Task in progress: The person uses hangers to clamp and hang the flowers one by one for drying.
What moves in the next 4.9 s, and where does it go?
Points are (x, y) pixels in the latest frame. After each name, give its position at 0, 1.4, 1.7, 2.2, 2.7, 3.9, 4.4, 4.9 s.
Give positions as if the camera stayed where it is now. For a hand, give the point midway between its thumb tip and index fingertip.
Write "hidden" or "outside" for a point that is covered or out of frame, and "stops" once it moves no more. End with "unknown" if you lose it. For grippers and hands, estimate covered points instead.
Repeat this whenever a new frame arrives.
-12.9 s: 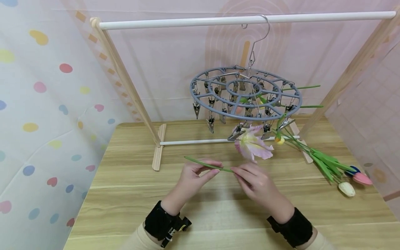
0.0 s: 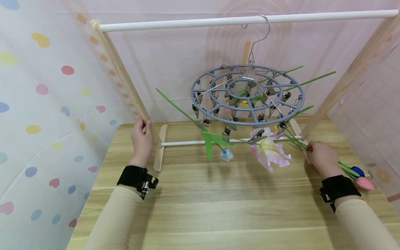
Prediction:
pink artificial tulip: (334, 162) (333, 153) (335, 154) (349, 150) (333, 153) (230, 172) (211, 165) (200, 163)
left hand: (142, 120) (141, 117) (137, 116) (136, 119) (149, 125) (195, 156) (196, 160) (186, 155)
right hand: (297, 150) (315, 145) (318, 146) (335, 144) (319, 144) (213, 169) (200, 166) (197, 162)

